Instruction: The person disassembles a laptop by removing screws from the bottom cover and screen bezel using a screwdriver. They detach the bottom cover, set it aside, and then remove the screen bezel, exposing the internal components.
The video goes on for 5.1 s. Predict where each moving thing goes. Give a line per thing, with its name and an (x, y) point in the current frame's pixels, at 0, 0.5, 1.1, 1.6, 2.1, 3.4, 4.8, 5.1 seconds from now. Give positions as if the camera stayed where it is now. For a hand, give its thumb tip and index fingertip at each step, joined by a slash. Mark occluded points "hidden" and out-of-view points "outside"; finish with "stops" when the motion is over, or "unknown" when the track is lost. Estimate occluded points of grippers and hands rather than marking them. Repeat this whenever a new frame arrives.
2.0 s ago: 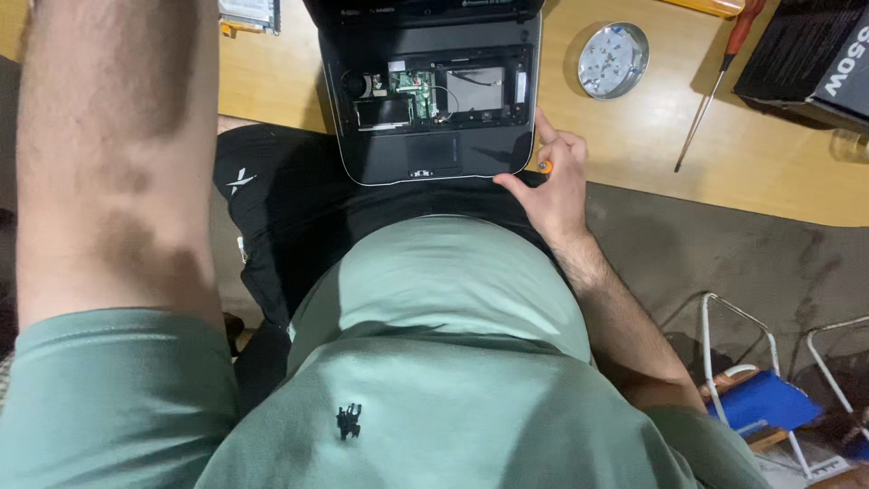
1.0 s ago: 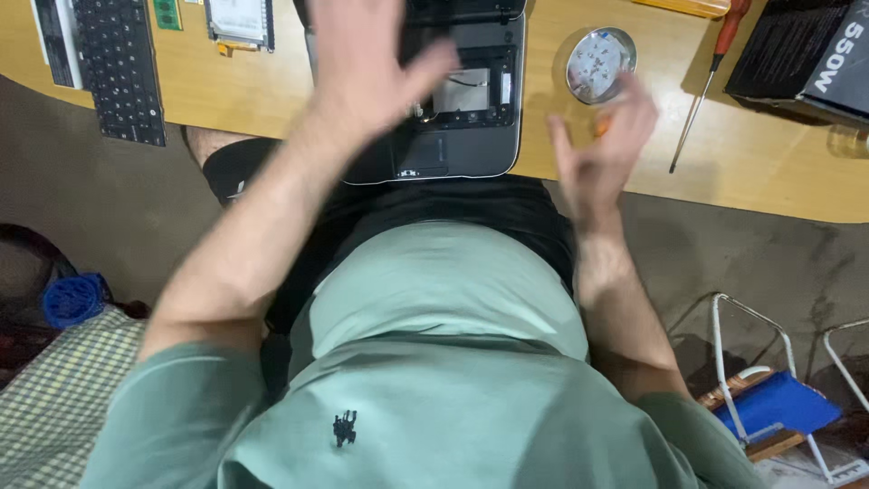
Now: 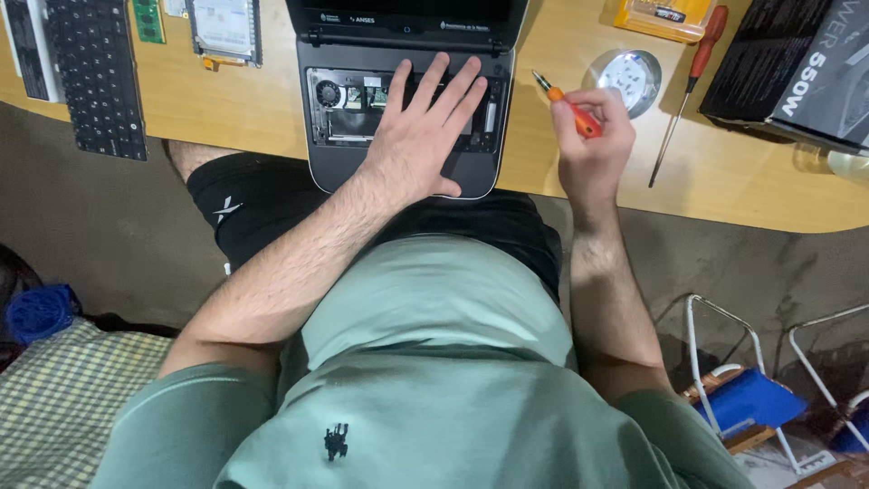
short orange-handled screwdriver: (570, 109) (577, 66) (566, 75) (548, 61) (561, 65) (562, 72) (522, 85) (522, 87)
left hand: (455, 196)/(481, 79) (449, 203)/(479, 79) (448, 206)/(479, 79) (448, 204)/(478, 80) (447, 205)/(477, 80) (450, 207)/(469, 85) (336, 88)/(294, 44) (336, 88)/(294, 44)
right hand: (560, 101)/(568, 99) (564, 63)/(571, 57) (537, 70)/(563, 65) (518, 51)/(551, 58) (532, 59)/(557, 64) (538, 62)/(553, 61) (523, 90)/(514, 80) (527, 93)/(514, 86)

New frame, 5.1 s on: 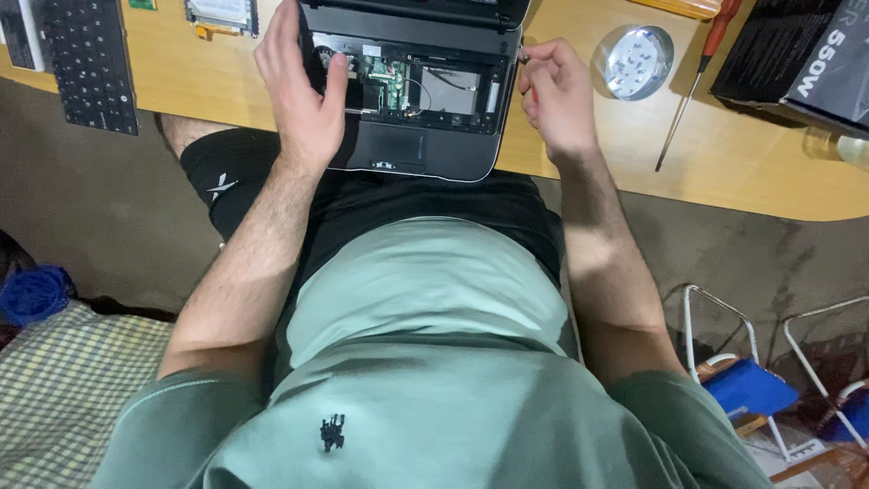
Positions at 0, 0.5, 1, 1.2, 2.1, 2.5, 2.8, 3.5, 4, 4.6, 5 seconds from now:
short orange-handled screwdriver: (530, 60) (529, 108) (537, 137) (523, 115) (549, 115) (546, 132) (551, 139) hidden hidden (563, 133) (561, 135)
left hand: (335, 56)/(291, 7) (428, 190)/(431, 118) (434, 177)/(437, 115) (441, 173)/(442, 109) (444, 174)/(445, 106) (451, 170)/(448, 103) (462, 165)/(455, 96) (470, 158)/(458, 90) stops
right hand: (534, 67)/(522, 59) (519, 104)/(511, 97) (517, 121)/(510, 115) (521, 113)/(515, 113) (518, 109)/(517, 113) (526, 116)/(520, 114) (532, 128)/(530, 127) (559, 151)/(538, 133) (538, 118)/(538, 127) (540, 123)/(534, 121) (539, 125)/(533, 125)

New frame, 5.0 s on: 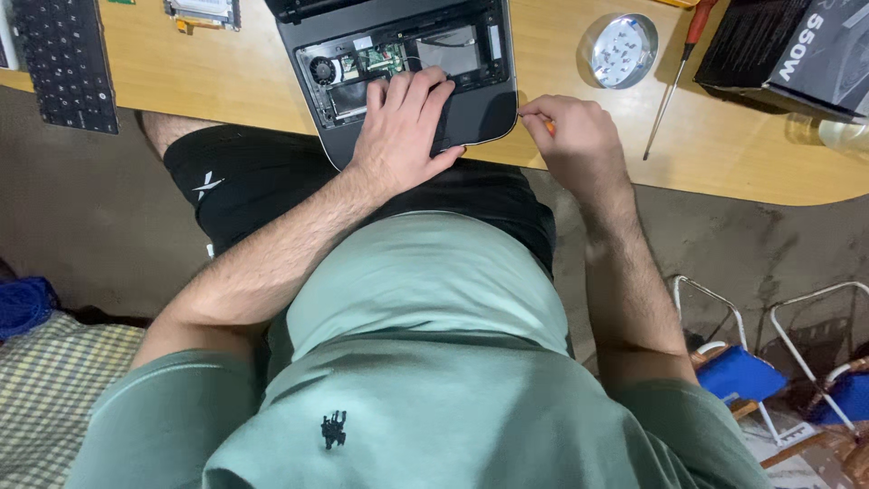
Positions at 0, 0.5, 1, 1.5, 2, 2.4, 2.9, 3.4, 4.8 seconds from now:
left hand: (458, 150)/(445, 81) (458, 150)/(446, 81) (458, 152)/(443, 84) (460, 149)/(442, 82) (481, 133)/(451, 65) stops
right hand: (527, 116)/(521, 116) (538, 131)/(521, 132) (523, 119)/(518, 124) (525, 125)/(523, 126) (527, 124)/(524, 117) (530, 121)/(524, 117) (548, 138)/(531, 112) (532, 116)/(523, 111) (534, 120)/(531, 121)

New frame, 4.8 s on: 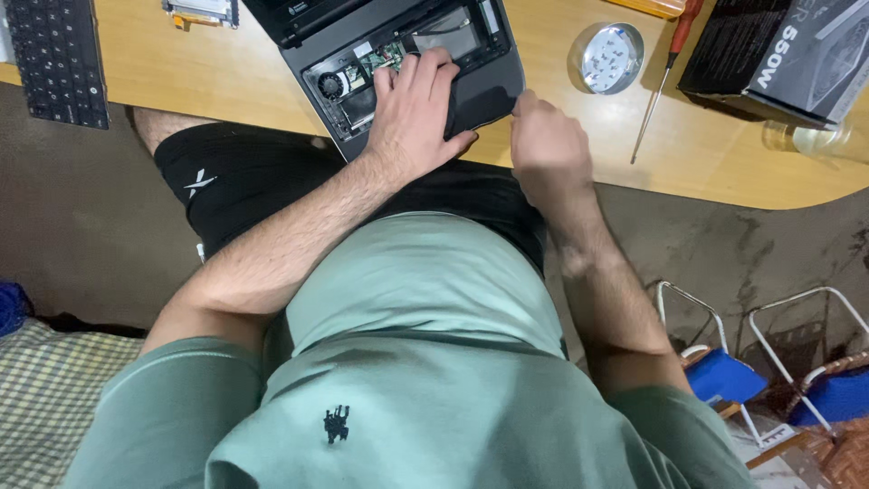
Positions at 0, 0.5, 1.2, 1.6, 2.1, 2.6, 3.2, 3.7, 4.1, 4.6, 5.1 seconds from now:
black laptop with keyboard removed: (392, 56) (393, 53) (394, 53) (394, 53) (392, 52) (386, 35) stops
left hand: (472, 137)/(449, 69) (475, 127)/(453, 65) (480, 126)/(458, 62) (479, 125)/(458, 63) (478, 127)/(458, 62) (322, 120)/(299, 134) (327, 138)/(285, 141) (332, 145)/(287, 141) (334, 147)/(286, 141) (364, 180)/(307, 137) (376, 187)/(370, 138)
right hand: (527, 124)/(524, 125) (519, 122)/(517, 117) (515, 122)/(512, 115) (516, 121)/(513, 115) (515, 121)/(514, 115) (531, 128)/(528, 121) (527, 124)/(526, 121) (527, 123)/(523, 124) (526, 123)/(520, 126) (524, 124)/(519, 124) (505, 131)/(507, 117)

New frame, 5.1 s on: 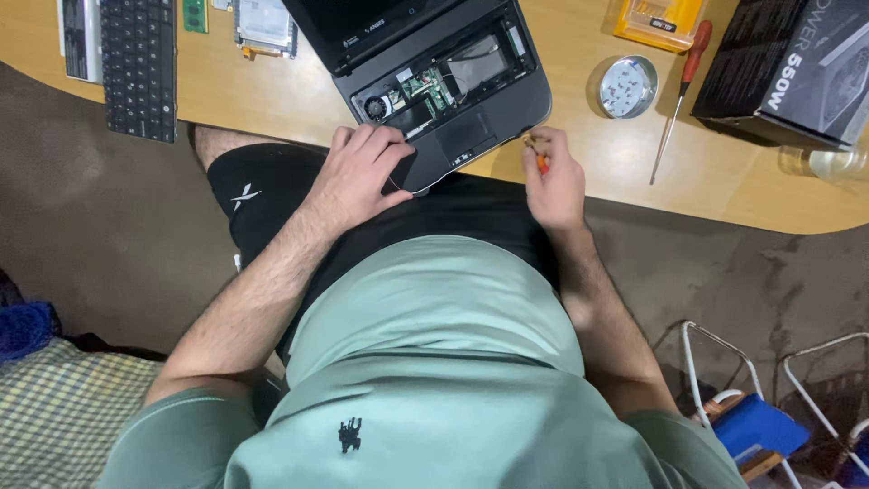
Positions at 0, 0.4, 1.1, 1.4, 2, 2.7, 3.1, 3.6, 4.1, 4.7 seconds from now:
black laptop with keyboard removed: (425, 68) (429, 58) (434, 62) (434, 65) (435, 70) (434, 76) (434, 78) (436, 80) (426, 81) (438, 88)
short orange-handled screwdriver: (540, 160) (535, 162) (515, 149) (507, 149) (509, 147) (510, 148) (510, 148) (507, 155) (512, 165) (511, 162)
left hand: (408, 199)/(407, 153) (446, 183)/(442, 138) (454, 169)/(449, 126) (454, 171)/(450, 126) (453, 170)/(450, 116) (452, 170)/(449, 107) (454, 173)/(450, 107) (459, 168)/(452, 106) (476, 153)/(465, 94) (463, 148)/(453, 98)
right hand: (530, 148)/(532, 137) (524, 150)/(521, 140) (502, 144)/(495, 139) (497, 144)/(490, 139) (499, 141)/(495, 137) (513, 140)/(505, 143) (496, 140)/(496, 144) (497, 148)/(495, 137) (499, 153)/(495, 147) (503, 150)/(502, 154)

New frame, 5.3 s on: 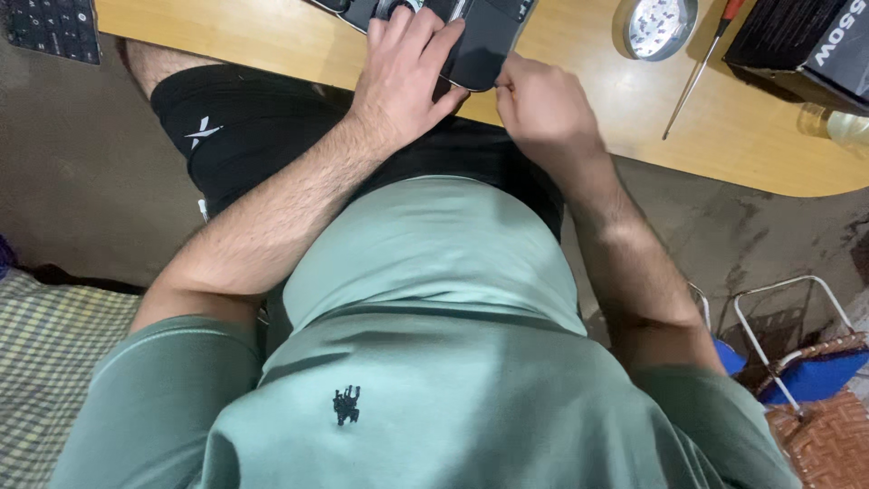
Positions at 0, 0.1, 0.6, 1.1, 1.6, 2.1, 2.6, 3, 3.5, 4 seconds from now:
black laptop with keyboard removed: (437, 7) (437, 7) (435, 9) outside outside (396, 8) outside outside stops
short orange-handled screwdriver: (520, 105) (519, 105) (520, 114) (487, 83) (552, 64) (567, 84) (577, 20) outside stops
left hand: (465, 89)/(458, 22) (465, 90)/(459, 23) (401, 72)/(375, 72) (371, 21)/outside outside outside outside (374, 137)/(335, 52) (371, 136)/(345, 49) (369, 129)/(347, 53)
right hand: (506, 85)/(508, 91) (503, 92)/(501, 90) (507, 99)/(503, 89) (503, 72)/(495, 74) (542, 48)/(533, 34) (558, 55)/(552, 36) outside (441, 123)/(448, 29) (448, 122)/(440, 47) (450, 121)/(438, 42)

